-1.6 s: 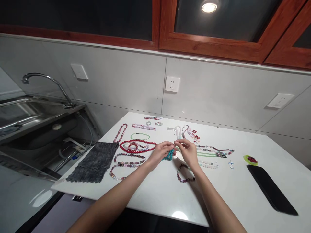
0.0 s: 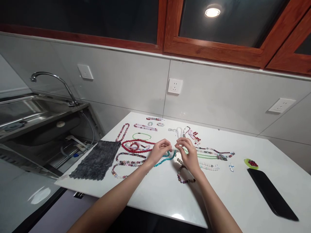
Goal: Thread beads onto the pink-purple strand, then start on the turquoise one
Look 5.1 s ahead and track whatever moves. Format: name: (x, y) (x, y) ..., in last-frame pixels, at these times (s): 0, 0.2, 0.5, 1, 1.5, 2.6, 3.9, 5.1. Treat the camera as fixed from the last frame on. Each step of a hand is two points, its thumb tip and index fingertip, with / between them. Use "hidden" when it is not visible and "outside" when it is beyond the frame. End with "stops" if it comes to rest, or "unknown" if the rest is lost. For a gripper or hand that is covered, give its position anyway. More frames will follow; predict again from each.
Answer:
turquoise bead strand: (166, 159) (167, 160) (167, 160) (170, 157) (172, 158) (173, 159) (165, 161) (164, 160)
left hand: (173, 147)/(172, 148) (174, 149)/(174, 150) (174, 150)/(174, 152) (175, 152)/(176, 150) (174, 154)/(179, 155) (172, 155)/(175, 155) (173, 155)/(173, 155) (171, 150)/(171, 149)
right hand: (180, 146)/(177, 148) (179, 147)/(175, 149) (178, 147)/(174, 150) (177, 146)/(176, 149) (176, 151)/(175, 154) (176, 152)/(175, 155) (175, 155)/(176, 159) (176, 150)/(173, 151)

